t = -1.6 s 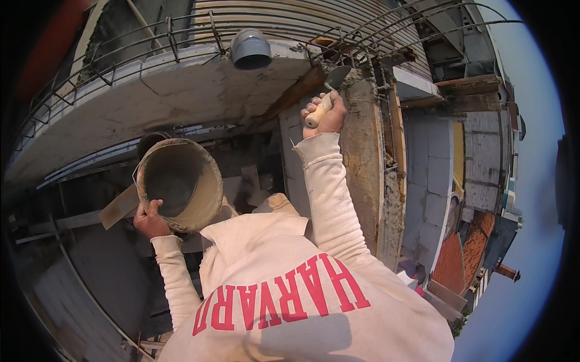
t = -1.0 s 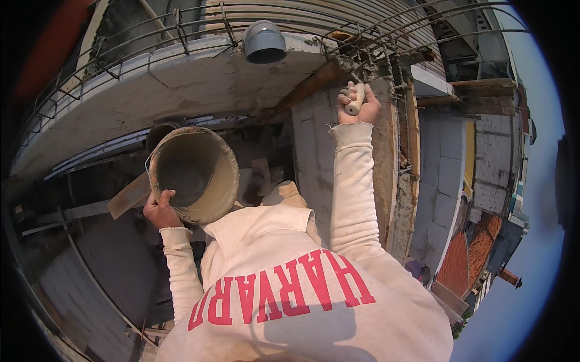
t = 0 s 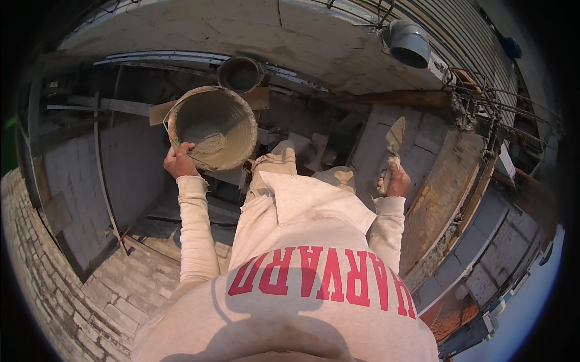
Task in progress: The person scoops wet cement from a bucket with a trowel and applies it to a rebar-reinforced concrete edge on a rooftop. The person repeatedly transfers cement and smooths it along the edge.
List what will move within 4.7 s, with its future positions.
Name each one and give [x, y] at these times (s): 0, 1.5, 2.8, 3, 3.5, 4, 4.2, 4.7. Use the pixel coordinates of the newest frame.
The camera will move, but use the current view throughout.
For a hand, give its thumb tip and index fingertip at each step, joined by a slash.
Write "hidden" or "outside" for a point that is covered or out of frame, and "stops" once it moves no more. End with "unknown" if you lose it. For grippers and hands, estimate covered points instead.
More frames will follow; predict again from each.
steel trowel with wooden handle: [394, 152] [366, 149] [323, 107] [283, 8] hidden hidden hidden hidden
cement-stained bucket, nearly empty: [212, 129] [200, 186] hidden hidden [193, 167] hidden hidden hidden
left hand: [188, 143]/[188, 140] [197, 198]/[199, 199] [255, 166]/[247, 168] [251, 166]/[245, 167] [253, 232]/[255, 233] [273, 258]/[276, 259] [275, 258]/[277, 260] [275, 251]/[277, 254]
right hand: [392, 160]/[388, 162] [365, 161]/[369, 161] [328, 144]/[334, 140] [303, 51]/[306, 41] unknown

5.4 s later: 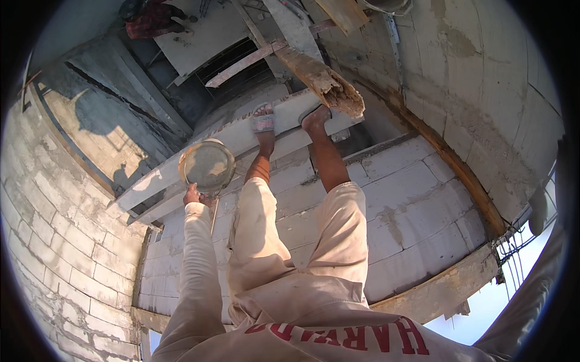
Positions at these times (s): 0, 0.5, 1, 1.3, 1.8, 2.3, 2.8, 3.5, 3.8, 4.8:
steel trowel with wooden handle: hidden hidden [505, 274] [476, 292] [472, 286] [472, 283] [472, 286] hidden hidden hidden
orange bucket of wet cement: [207, 166] [220, 140] [301, 225] [405, 288] [507, 335] hidden hidden [552, 201] [549, 219] [546, 213]
left hand: [194, 181]/[197, 185] [186, 162]/[190, 173] [250, 239]/[234, 264] [411, 321]/[367, 320] unknown

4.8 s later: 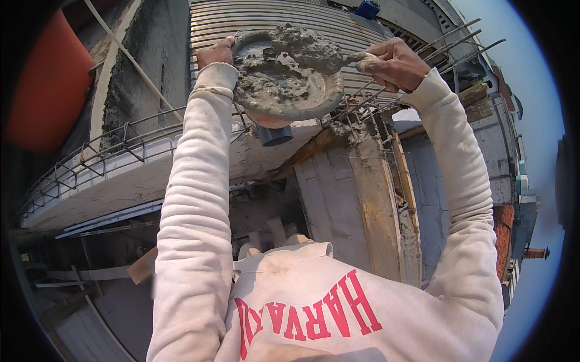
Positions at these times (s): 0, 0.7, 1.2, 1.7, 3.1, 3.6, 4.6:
steel trowel with wooden handle: [328, 54] [406, 129] [430, 107] [320, 69] [413, 130] [421, 110] [312, 95]
right hand: [362, 66]/[368, 73] [420, 135]/[428, 138] [445, 128]/[453, 121] [327, 66]/[329, 53] [432, 136]/[435, 143] [433, 129]/[440, 124] [321, 95]/[331, 95]

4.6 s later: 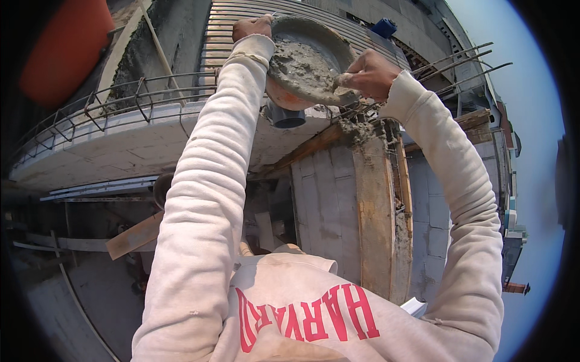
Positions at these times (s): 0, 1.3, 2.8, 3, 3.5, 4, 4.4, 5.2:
steel trowel with wooden handle: [333, 81] [418, 138] [355, 128] [358, 142] [388, 77] [336, 82] [335, 81] [417, 133]
orange bucket of wet cement: [308, 63] [297, 64] [285, 65] [283, 67] [310, 70] [321, 72] [311, 68] [299, 66]
left hand: [270, 19]/[262, 28] [260, 16]/[248, 24] [254, 13]/[236, 21] [250, 14]/[234, 21] [274, 13]/[253, 20] [306, 12]/[283, 17] [284, 13]/[263, 21] [262, 20]/[252, 31]
right hand: [343, 82]/[351, 85] [437, 145]/[435, 151] [361, 128]/[353, 127] [363, 150]/[353, 150] [411, 107]/[414, 90] [346, 85]/[345, 77] [360, 93]/[354, 92] [435, 150]/[438, 150]

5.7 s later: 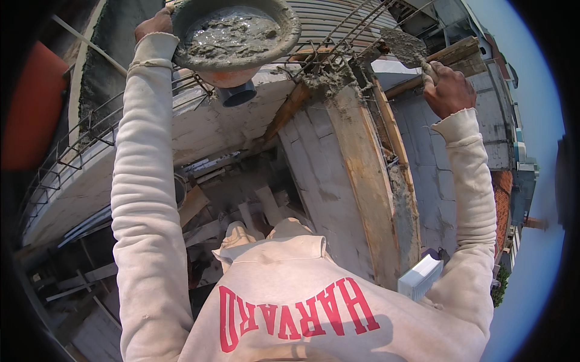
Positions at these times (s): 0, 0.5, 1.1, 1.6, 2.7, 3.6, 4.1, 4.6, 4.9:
steel trowel with wooden handle: [412, 54] [300, 39] [252, 43] [302, 14] [352, 79] [327, 86] [359, 53] [305, 33] [283, 47]
orange bucket of wet cement: [235, 36] [266, 40] [250, 42] [245, 35] [237, 36] [230, 38] [237, 37] [260, 38] [261, 34]
left hand: [174, 9]/[169, 23] outside/[195, 1] outside/[179, 11] [186, 3]/[175, 18] [180, 4]/[173, 18] [173, 5]/[165, 14] outside/[178, 10] outside outside
right hand: [430, 78]/[434, 70] [309, 42]/[308, 27] [290, 43]/[288, 36] [342, 22]/[341, 28] [370, 102]/[367, 106] [331, 85]/[320, 88] [379, 98]/[372, 86] [320, 41]/[319, 26] [291, 49]/[290, 43]

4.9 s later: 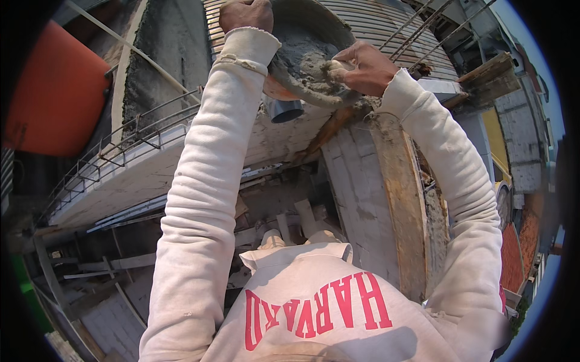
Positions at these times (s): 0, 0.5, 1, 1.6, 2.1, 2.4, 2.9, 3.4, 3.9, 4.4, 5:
steel trowel with wooden handle: [328, 69] [323, 42] [421, 91] [436, 82] [342, 58] [304, 71] [310, 29] [423, 96] [441, 82] [348, 70] [324, 80]
orange bucket of wet cement: [306, 54] [292, 54] [284, 55] [280, 54] [304, 60] [295, 57] [290, 52] [285, 53] [285, 55] [309, 62] [306, 69]
left hand: outside/[262, 2] [230, 14]/[226, 25] [224, 19]/[220, 33] [219, 21]/[213, 35] outside/[243, 9] [242, 9]/[236, 16] [232, 17]/[223, 29] [231, 13]/[220, 30] [232, 11]/[219, 31] outside/[245, 11] [265, 2]/[251, 13]
right hand: [335, 72]/[334, 65] [361, 58]/[357, 55] [449, 111]/[443, 110] [452, 112]/[455, 98] [361, 64]/[357, 51] [321, 75]/[320, 65] [355, 45]/[349, 46] [445, 112]/[443, 107] [455, 110]/[459, 97] [359, 69]/[355, 51] [343, 84]/[339, 74]

